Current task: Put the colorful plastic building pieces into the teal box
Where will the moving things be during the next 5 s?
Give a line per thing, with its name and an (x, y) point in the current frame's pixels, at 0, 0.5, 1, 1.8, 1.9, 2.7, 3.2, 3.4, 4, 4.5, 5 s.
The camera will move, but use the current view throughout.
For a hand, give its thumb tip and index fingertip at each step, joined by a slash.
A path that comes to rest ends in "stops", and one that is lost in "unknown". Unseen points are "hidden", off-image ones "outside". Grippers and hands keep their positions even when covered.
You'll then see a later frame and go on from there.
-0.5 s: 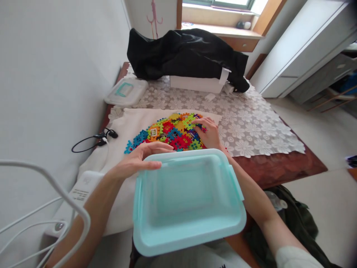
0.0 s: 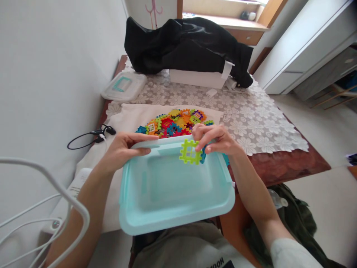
teal plastic box: (176, 182) (178, 181) (174, 178) (169, 174) (172, 182) (177, 184) (171, 181) (174, 182) (176, 182) stops
first green and blue piece pair: (193, 153) (178, 185) stops
green and orange piece pair: hidden hidden hidden (196, 124) (196, 123) (192, 165) (184, 187) stops
red, blue and gray piece bunch: hidden hidden hidden hidden hidden hidden hidden hidden hidden (194, 130) (205, 121)
right hand: (208, 153)/(199, 151) (185, 132)/(185, 122) (188, 130)/(187, 129) (192, 125)/(189, 122) (194, 123)/(191, 121) (208, 149)/(196, 145) (186, 133)/(186, 125) (188, 129)/(187, 126) (184, 138)/(185, 127) (189, 130)/(186, 128) (203, 114)/(201, 112)

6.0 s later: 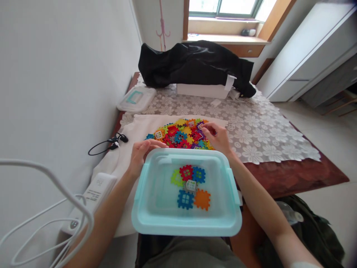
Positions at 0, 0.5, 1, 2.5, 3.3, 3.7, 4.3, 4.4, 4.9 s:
yellow square piece: hidden (187, 131) (189, 135) (200, 190) stops
second green and blue piece pair: hidden hidden hidden (212, 130) (214, 129) (197, 182) stops
left hand: (151, 139)/(164, 148) (164, 143)/(158, 131) (156, 152)/(171, 140) (161, 158)/(172, 152) stops
right hand: (202, 128)/(201, 129) (189, 143)/(194, 140) (195, 137)/(198, 138) (211, 127)/(209, 124) (213, 128)/(213, 123) (208, 127)/(202, 130) (208, 146)/(210, 142) (207, 145)/(209, 144) (202, 142)/(202, 138)

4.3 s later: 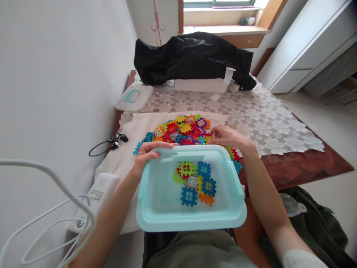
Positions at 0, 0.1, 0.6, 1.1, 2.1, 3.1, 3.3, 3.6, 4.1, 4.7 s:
yellow and red piece pair: hidden hidden hidden (204, 130) (210, 146) (208, 178) stops
red piece bunch: hidden hidden hidden hidden hidden (197, 134) (196, 135) (196, 136) (196, 137) (204, 126)
right hand: (209, 142)/(211, 138) (207, 141)/(210, 140) (203, 137)/(202, 134) (201, 134)/(201, 132) (209, 140)/(211, 135) (193, 135)/(191, 131) (193, 140)/(188, 131) (195, 139)/(189, 131) (190, 141)/(188, 135) (205, 124)/(205, 119)

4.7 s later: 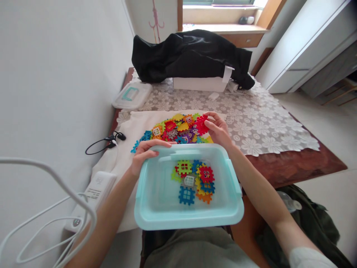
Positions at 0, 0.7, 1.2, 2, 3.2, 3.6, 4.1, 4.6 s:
red piece bunch: (202, 124) (205, 185) stops
purple window piece pair: hidden (196, 133) (197, 131) (197, 127) (185, 186) stops
yellow and purple piece pair: hidden hidden hidden hidden (195, 133) (193, 132) (194, 131) (201, 150)
right hand: (204, 122)/(204, 117) (192, 133)/(196, 126) (194, 134)/(194, 128) (201, 124)/(201, 117) (195, 136)/(196, 130) (193, 132)/(193, 128) (194, 131)/(196, 125) (208, 141)/(201, 139)

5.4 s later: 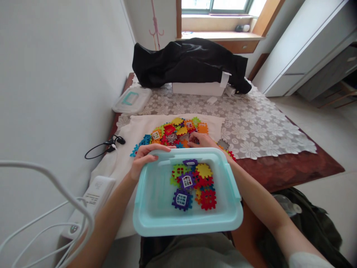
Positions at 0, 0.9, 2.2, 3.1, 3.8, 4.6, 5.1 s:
green and purple piece bunch: hidden (195, 142) (201, 156) (204, 175) stops
orange piece pair: (202, 128) (202, 128) (202, 128) (204, 128) (203, 127) (201, 127) (210, 134)
right hand: (189, 144)/(190, 144) (188, 148)/(192, 148) (205, 144)/(203, 143) (200, 132)/(204, 128) (199, 130)/(203, 127) (198, 131)/(203, 128) (217, 137)/(203, 132)

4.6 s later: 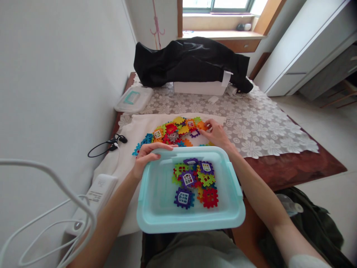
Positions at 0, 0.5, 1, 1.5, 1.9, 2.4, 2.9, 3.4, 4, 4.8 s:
orange piece pair: (203, 127) (212, 133) (195, 178) stops
right hand: (200, 130)/(204, 127) (219, 136)/(205, 131) (196, 130)/(195, 128) (192, 140)/(187, 139) (189, 141)/(184, 139) (190, 139)/(183, 130) (190, 142)/(184, 134) (190, 142)/(184, 133) (189, 141)/(181, 129) (189, 136)/(184, 131)

